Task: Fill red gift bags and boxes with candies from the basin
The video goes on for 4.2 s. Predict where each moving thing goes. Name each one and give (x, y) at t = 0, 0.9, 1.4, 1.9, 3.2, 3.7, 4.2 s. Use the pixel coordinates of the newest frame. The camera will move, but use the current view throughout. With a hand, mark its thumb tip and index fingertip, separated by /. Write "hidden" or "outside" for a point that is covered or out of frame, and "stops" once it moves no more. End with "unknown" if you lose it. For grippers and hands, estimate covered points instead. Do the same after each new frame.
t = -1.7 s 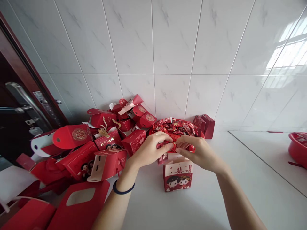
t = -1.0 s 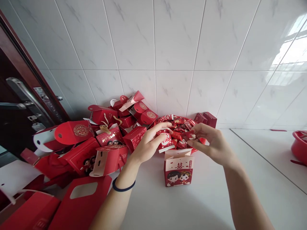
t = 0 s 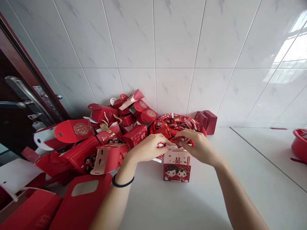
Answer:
handful of red wrapped candies: (172, 145) (174, 145) (173, 140) (175, 138) (181, 142) (181, 143) (180, 153)
left hand: (168, 149)/(174, 148) (173, 146)/(174, 149) (173, 141)/(177, 119) (175, 139)/(171, 116) (174, 153)/(175, 149) (177, 158)/(175, 150) (176, 160)/(179, 145)
right hand: (181, 141)/(174, 141) (184, 143)/(177, 147) (175, 140)/(171, 130) (180, 144)/(189, 144) (192, 142)/(188, 140) (186, 145)/(185, 144) (186, 147)/(181, 147)

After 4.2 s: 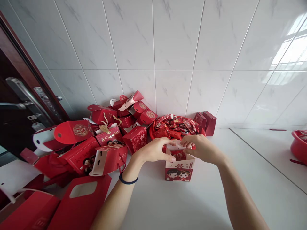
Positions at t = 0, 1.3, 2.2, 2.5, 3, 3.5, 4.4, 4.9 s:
red gift bag with cartoon couple: (179, 166) (179, 166) (179, 166) (179, 167) (234, 135) (230, 126) (218, 125) (219, 125)
left hand: (176, 161)/(178, 146) (170, 153)/(176, 154) (171, 156)/(173, 159) (173, 158)/(175, 160) (183, 149)/(183, 152) (183, 150)/(182, 152) (184, 151)/(182, 152) (189, 158)/(190, 159)
right hand: (186, 148)/(180, 148) (186, 154)/(185, 152) (187, 153)/(189, 155) (188, 154)/(196, 157) (255, 126)/(253, 132) (238, 122)/(236, 124) (218, 123)/(218, 124) (213, 116)/(212, 115)

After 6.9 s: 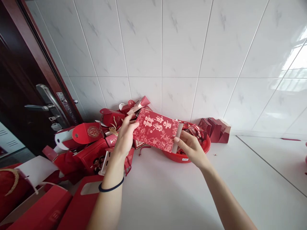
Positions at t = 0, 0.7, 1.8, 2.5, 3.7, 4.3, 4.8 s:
red floral gift bag with gold characters: (156, 131) (176, 156) (177, 169) (180, 170) stops
left hand: (136, 122)/(136, 113) (177, 140)/(176, 136) (173, 156)/(178, 152) (177, 154)/(180, 154) (173, 149)/(176, 147) (173, 148)/(176, 148) (175, 143)/(176, 144)
right hand: (175, 137)/(170, 138) (185, 144)/(198, 156) (190, 153)/(189, 155) (189, 156)/(187, 157) (204, 145)/(195, 143) (196, 143)/(197, 147) (191, 130)/(193, 134)

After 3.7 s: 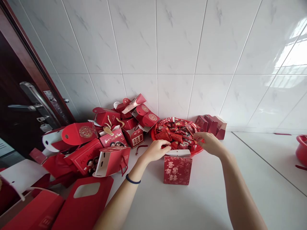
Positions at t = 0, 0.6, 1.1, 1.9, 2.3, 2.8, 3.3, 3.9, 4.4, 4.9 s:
handful of red wrapped candies: hidden hidden (188, 135) (175, 135) (175, 136) (171, 136) (168, 137) (168, 137) (169, 137) (173, 137)
left hand: (170, 147)/(173, 146) (170, 147)/(173, 146) (171, 141)/(173, 142) (176, 138)/(178, 140) (174, 138)/(178, 138) (172, 136)/(171, 137) (169, 133)/(165, 136) (170, 134)/(166, 136) (170, 135)/(170, 130) (173, 134)/(173, 135)
right hand: (201, 142)/(191, 140) (193, 140)/(193, 144) (187, 127)/(190, 131) (179, 131)/(184, 139) (178, 131)/(181, 139) (191, 126)/(191, 129) (185, 138)/(180, 129) (186, 128)/(184, 133) (180, 130)/(180, 134) (176, 133)/(177, 137)

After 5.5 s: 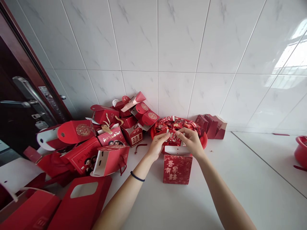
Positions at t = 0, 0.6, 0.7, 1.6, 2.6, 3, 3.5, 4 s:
left hand: (171, 134)/(172, 135) (171, 133)/(169, 138) (172, 133)/(169, 137) (173, 135)/(172, 138) (174, 136)/(172, 141) (172, 135)/(173, 138) (174, 136)/(172, 141) (173, 135)/(174, 135)
right hand: (175, 131)/(177, 137) (172, 135)/(173, 138) (172, 135)/(173, 138) (179, 131)/(184, 135) (180, 130)/(183, 135) (178, 136)/(179, 133) stops

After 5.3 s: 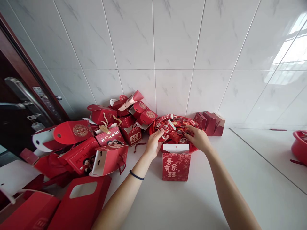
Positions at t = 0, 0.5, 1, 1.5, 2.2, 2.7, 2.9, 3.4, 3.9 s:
left hand: (167, 130)/(164, 133) (166, 129)/(162, 134) (166, 129)/(164, 133) (167, 130)/(164, 133) (167, 130)/(165, 132) (167, 128)/(165, 128) (168, 128)/(164, 119) (173, 132)/(174, 132) (174, 133)/(175, 136)
right hand: (186, 133)/(182, 127) (179, 139)/(178, 131) (183, 128)/(178, 128) (181, 138)/(175, 127) (191, 120)/(188, 122) (181, 129)/(182, 119) (182, 128)/(180, 121) (175, 139)/(174, 132) (176, 136)/(176, 137)

